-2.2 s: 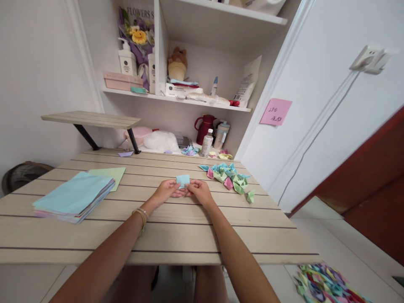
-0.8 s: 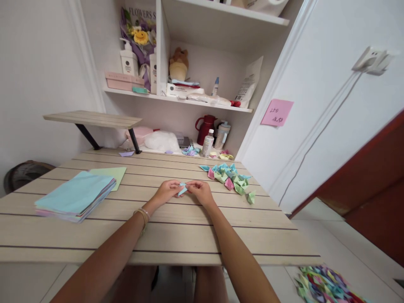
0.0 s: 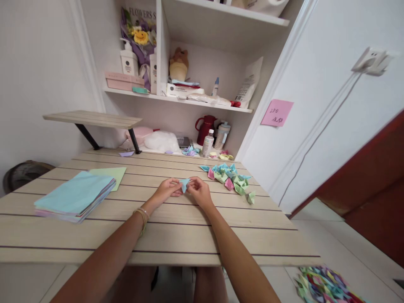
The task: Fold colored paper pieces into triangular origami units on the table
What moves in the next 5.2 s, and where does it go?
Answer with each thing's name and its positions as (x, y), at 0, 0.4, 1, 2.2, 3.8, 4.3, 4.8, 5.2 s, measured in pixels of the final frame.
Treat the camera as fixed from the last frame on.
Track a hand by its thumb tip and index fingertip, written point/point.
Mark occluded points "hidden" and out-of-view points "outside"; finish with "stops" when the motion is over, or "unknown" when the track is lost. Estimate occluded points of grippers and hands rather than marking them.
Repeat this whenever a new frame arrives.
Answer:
small folded light blue origami piece: (184, 184) (183, 185) (182, 192) (183, 189) (197, 171) (210, 171) hidden hidden
left hand: (183, 185)/(180, 184) (183, 187)/(184, 186) (184, 189)/(184, 190) (183, 190)/(181, 186) (173, 177)/(174, 174) (175, 180)/(175, 178) stops
right hand: (188, 187)/(188, 181) (190, 186)/(187, 184) (187, 188)/(186, 188) (186, 189)/(185, 187) (204, 179)/(201, 178) (208, 171)/(209, 167) (92, 207)/(88, 199) (97, 200)/(102, 201)

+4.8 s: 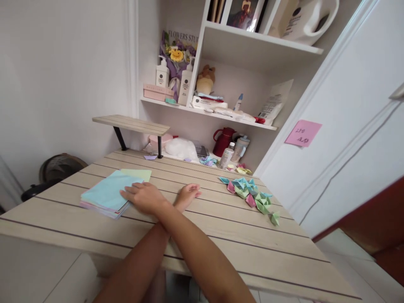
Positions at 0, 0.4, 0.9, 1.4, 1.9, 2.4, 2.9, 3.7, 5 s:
light blue paper sheet: (110, 190) (111, 192) (160, 183) (210, 190) (205, 183) (207, 181) (203, 183) (206, 181) (203, 179)
right hand: (129, 204)/(126, 196) (132, 198)/(135, 199) (178, 185)/(172, 186) unknown

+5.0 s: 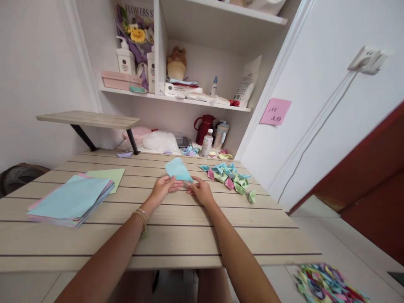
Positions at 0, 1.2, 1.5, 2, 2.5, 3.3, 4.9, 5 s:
light blue paper sheet: (179, 171) (184, 174) (185, 175) (186, 178) (184, 178) (179, 173) (183, 188) (187, 185)
left hand: (177, 178)/(178, 180) (181, 184)/(180, 177) (182, 185)/(178, 172) (184, 187)/(183, 183) (183, 187)/(182, 184) (176, 179)/(173, 178) (180, 183)/(178, 180) (180, 185)/(179, 182)
right hand: (189, 184)/(189, 177) (193, 180)/(195, 182) (190, 182)/(191, 178) (189, 183)/(191, 184) (186, 188)/(187, 185) stops

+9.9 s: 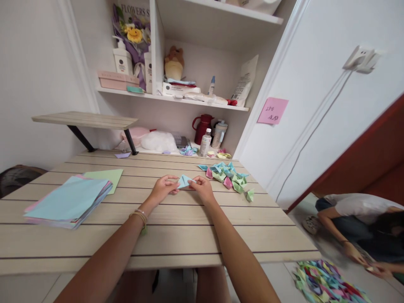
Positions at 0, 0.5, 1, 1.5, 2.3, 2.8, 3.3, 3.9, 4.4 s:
light blue paper sheet: (184, 181) (179, 185) (181, 184) (181, 189) (182, 181) (183, 188) (181, 191) (183, 184) (182, 185)
right hand: (189, 182)/(193, 183) (185, 187)/(186, 181) (188, 184)/(187, 182) (187, 183)/(186, 183) (186, 182)/(182, 181) (187, 187)/(182, 184) (184, 188)/(183, 186) (189, 182)/(187, 181) (189, 182)/(188, 183)

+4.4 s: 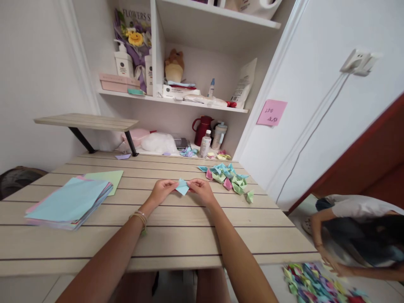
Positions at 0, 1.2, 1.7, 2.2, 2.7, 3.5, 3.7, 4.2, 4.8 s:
right hand: (189, 184)/(188, 184) (184, 185)/(183, 184) (188, 182)/(186, 183) (187, 184)/(187, 184) (181, 190)/(182, 186) (185, 184)/(184, 179) (185, 186)/(183, 178) stops

